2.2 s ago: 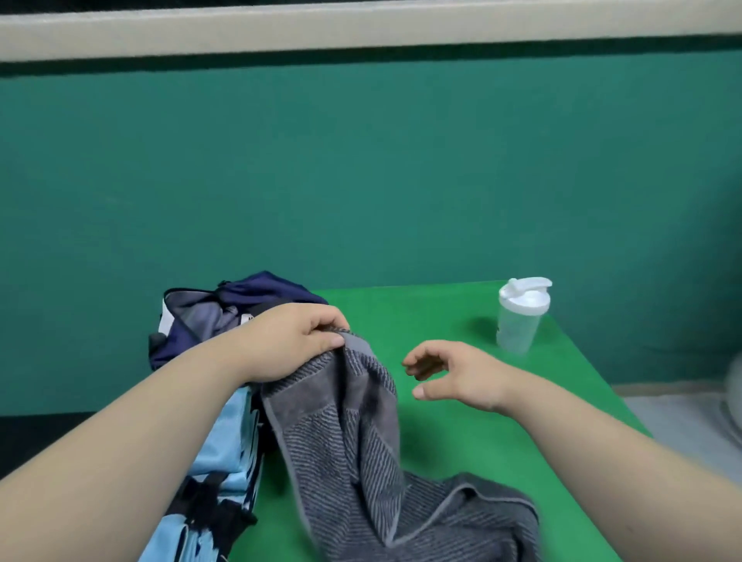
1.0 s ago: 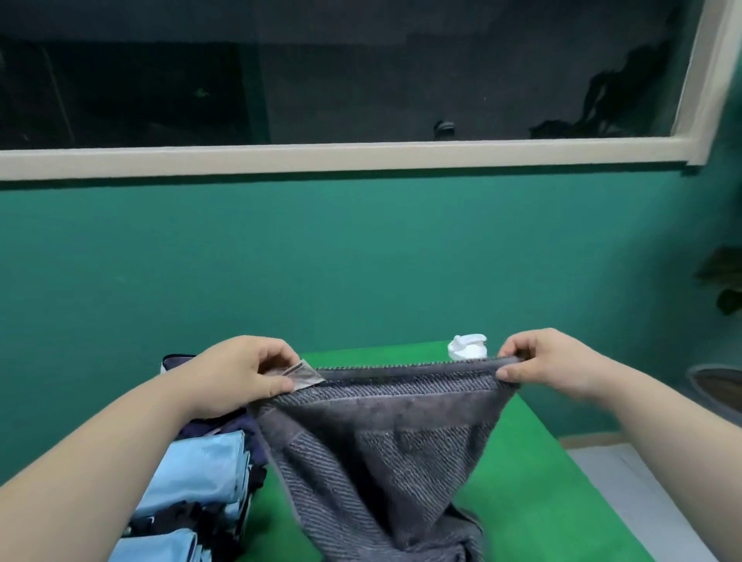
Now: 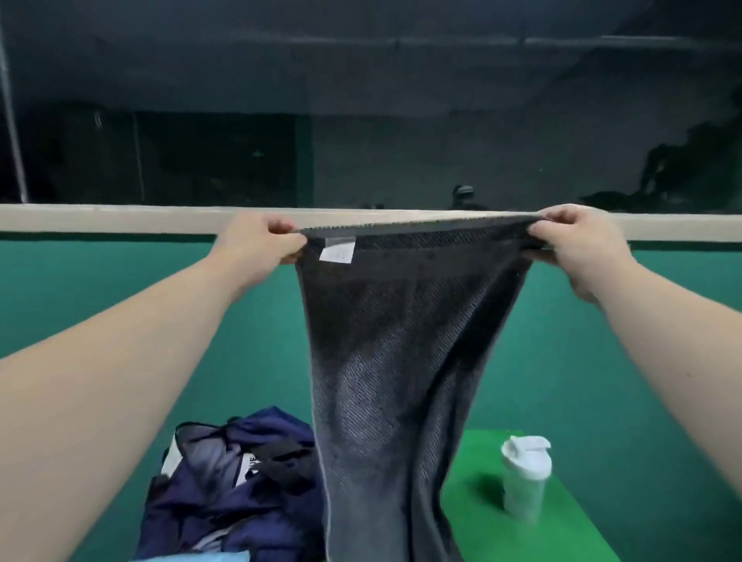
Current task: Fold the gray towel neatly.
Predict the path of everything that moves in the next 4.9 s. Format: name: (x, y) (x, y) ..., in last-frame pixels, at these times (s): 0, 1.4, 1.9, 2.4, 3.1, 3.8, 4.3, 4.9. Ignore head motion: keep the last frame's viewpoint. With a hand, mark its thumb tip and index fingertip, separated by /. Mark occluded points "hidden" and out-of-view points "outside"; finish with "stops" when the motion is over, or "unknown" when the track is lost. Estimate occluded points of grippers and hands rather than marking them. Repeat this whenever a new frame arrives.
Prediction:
gray towel: (394, 382) outside outside outside outside outside outside outside
left hand: (300, 245)/(301, 245) (325, 557)/outside (353, 530)/(351, 531) (350, 528)/(358, 525) (311, 483)/(321, 489) outside outside outside
right hand: (529, 230)/(532, 225) outside (501, 543)/(502, 543) outside/(507, 561) (611, 511)/(619, 505) outside outside outside

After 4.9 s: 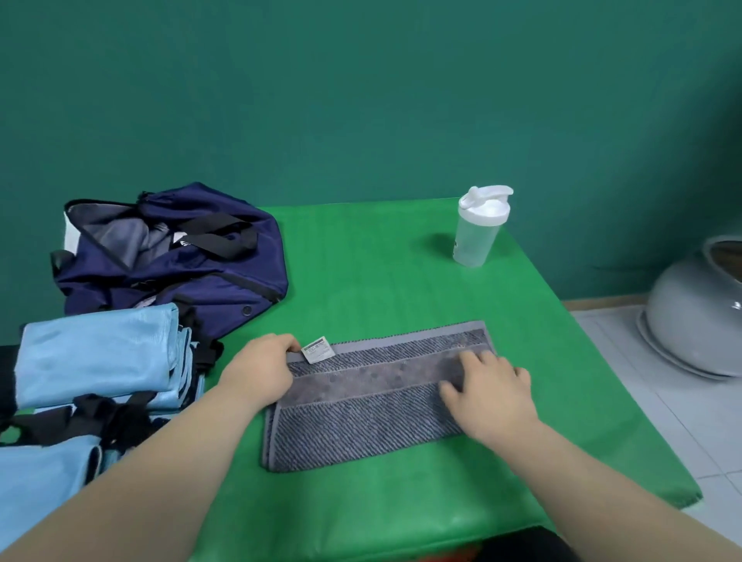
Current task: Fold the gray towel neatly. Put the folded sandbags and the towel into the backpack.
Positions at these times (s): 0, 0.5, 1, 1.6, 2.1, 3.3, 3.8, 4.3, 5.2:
gray towel: (377, 396) (392, 452) (397, 465) (439, 442) (431, 380) (514, 302) (525, 282) (525, 282) hidden
navy blue bag: (174, 257) (174, 257) (174, 257) (174, 257) (174, 257) (174, 257) (174, 257) (174, 257) (204, 281)
left hand: (276, 366)/(299, 351) (288, 495)/(295, 468) outside/(329, 503) (373, 460)/(379, 441) (403, 321)/(398, 302) (511, 308)/(482, 288) (433, 296)/(409, 262) (139, 245)/(127, 223) (181, 266)/(144, 271)
right hand: (444, 380)/(459, 366) (426, 417)/(412, 393) outside (485, 461)/(493, 459) (474, 336)/(476, 337) (532, 312)/(527, 287) (465, 291)/(454, 258) (228, 236)/(209, 202) (184, 253)/(157, 248)

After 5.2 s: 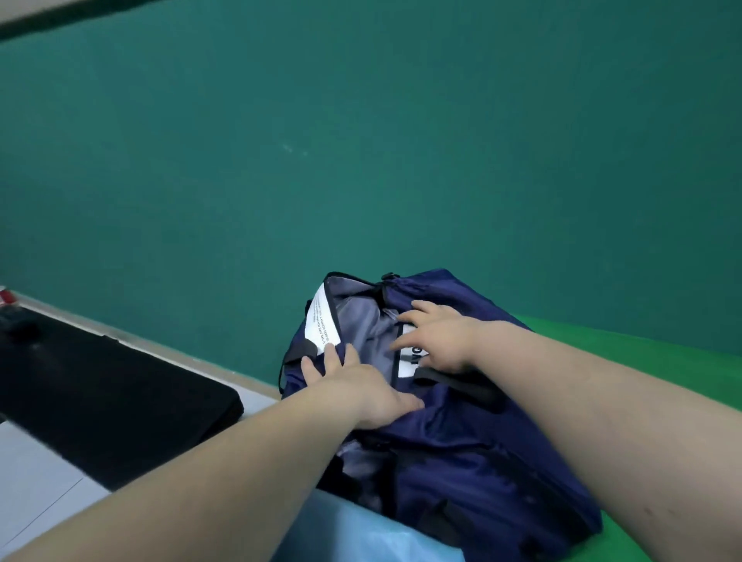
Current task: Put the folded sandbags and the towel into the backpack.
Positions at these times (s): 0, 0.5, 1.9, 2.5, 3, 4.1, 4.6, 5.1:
navy blue bag: (435, 417) (430, 415) outside hidden hidden hidden hidden hidden
left hand: (424, 399)/(369, 377) (389, 404)/(386, 401) outside unknown
right hand: (417, 363)/(387, 346) (408, 374)/(393, 366) outside unknown

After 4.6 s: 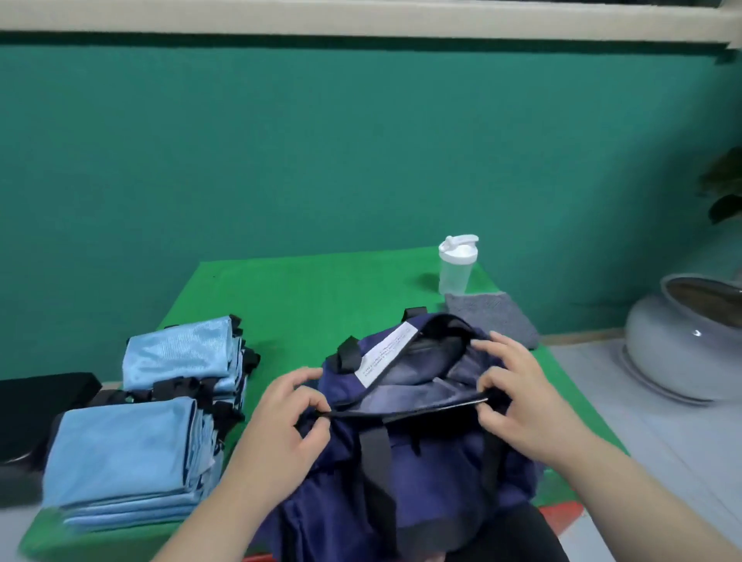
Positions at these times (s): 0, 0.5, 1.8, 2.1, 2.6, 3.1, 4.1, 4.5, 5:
navy blue bag: (412, 440) (403, 451) (397, 439) (395, 447) (399, 446) (385, 399) (393, 412) stops
left hand: (327, 421)/(330, 412) (374, 437)/(371, 438) (364, 447)/(341, 368) (350, 471)/(338, 386) (352, 433)/(329, 398) (331, 381)/(323, 346) (221, 424)/(213, 385) (104, 448)/(112, 415) (100, 457)/(110, 431)
right hand: (482, 407)/(479, 399) (446, 402)/(453, 405) (426, 447)/(413, 376) (431, 450)/(460, 437) (403, 403)/(398, 382) (393, 375)/(387, 350) (276, 419)/(259, 395) (166, 443)/(164, 420) (165, 452)/(157, 428)

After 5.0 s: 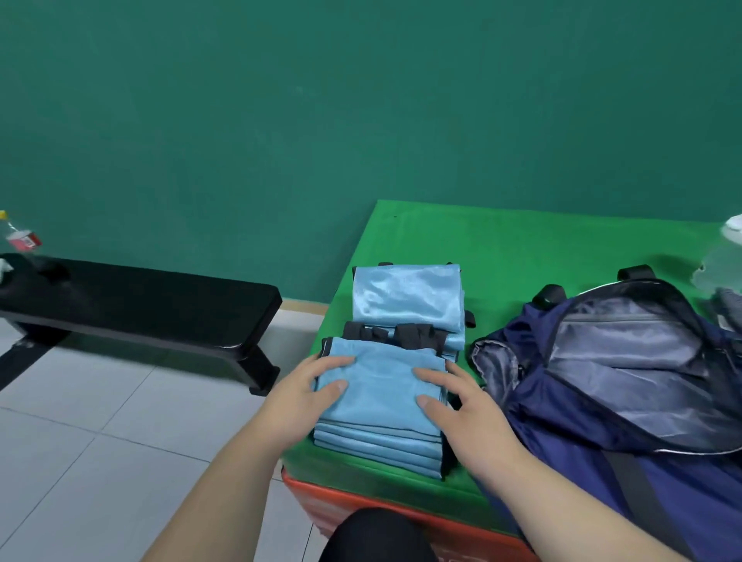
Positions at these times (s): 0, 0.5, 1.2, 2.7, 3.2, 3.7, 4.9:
navy blue bag: (626, 411) (626, 411) (626, 411) (626, 411) (626, 411) (626, 411) (670, 406)
stack of folded light blue sandbags: (383, 396) (372, 411) (373, 412) (690, 324) (629, 360) (613, 350) (636, 345)
left hand: (345, 381)/(356, 358) (333, 400)/(338, 374) (340, 412)/(340, 380) (647, 328)/(641, 290) (606, 366)/(607, 337) (575, 358)/(586, 329) (573, 278)/(577, 291)
right hand: (414, 398)/(409, 371) (405, 414)/(397, 383) (403, 420)/(400, 377) (729, 344)/(740, 298) (660, 372)/(657, 336) (617, 368)/(600, 337) (609, 364)/(581, 326)

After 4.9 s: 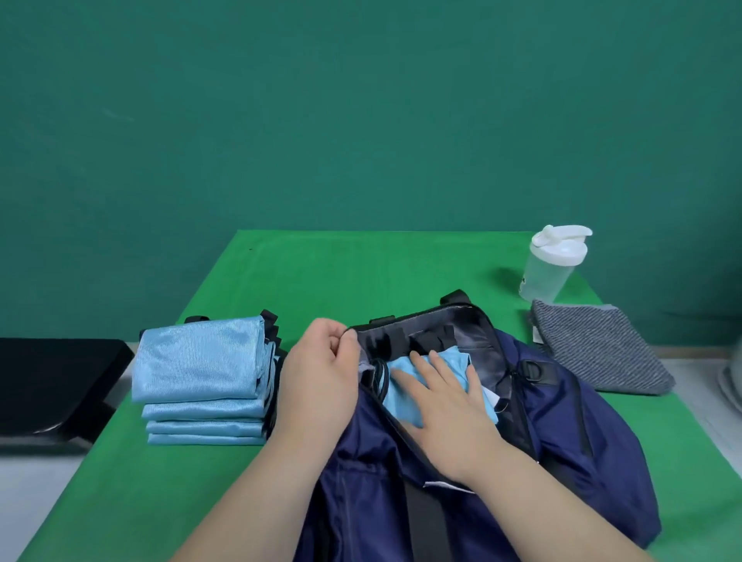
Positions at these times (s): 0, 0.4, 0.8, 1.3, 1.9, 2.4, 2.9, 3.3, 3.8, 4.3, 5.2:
navy blue bag: (464, 446) (471, 442) (476, 442) (468, 443) (452, 448) (443, 444) (428, 456) (423, 459) (428, 454) (434, 457) (453, 406)
stack of folded light blue sandbags: (431, 385) (420, 398) (420, 391) (399, 392) (390, 400) (413, 436) (402, 458) (400, 458) (407, 463) (419, 459) (403, 406)
left hand: (350, 328)/(352, 343) (381, 341)/(378, 356) (376, 332)/(378, 345) (369, 335)/(370, 348) (375, 361)/(361, 343) (448, 456)/(426, 436) (425, 472)/(401, 453) (423, 478)/(400, 451) (437, 488)/(397, 455) (444, 489)/(413, 448) (166, 376)/(174, 341)
right hand: (396, 415)/(392, 366) (447, 383)/(427, 357) (433, 399)/(443, 349) (405, 419)/(410, 363) (383, 440)/(387, 371) (470, 443)/(451, 436) (470, 447)/(472, 389) (473, 457)/(484, 394) (488, 448)/(504, 375) (498, 450)/(518, 388) (212, 369)/(207, 338)

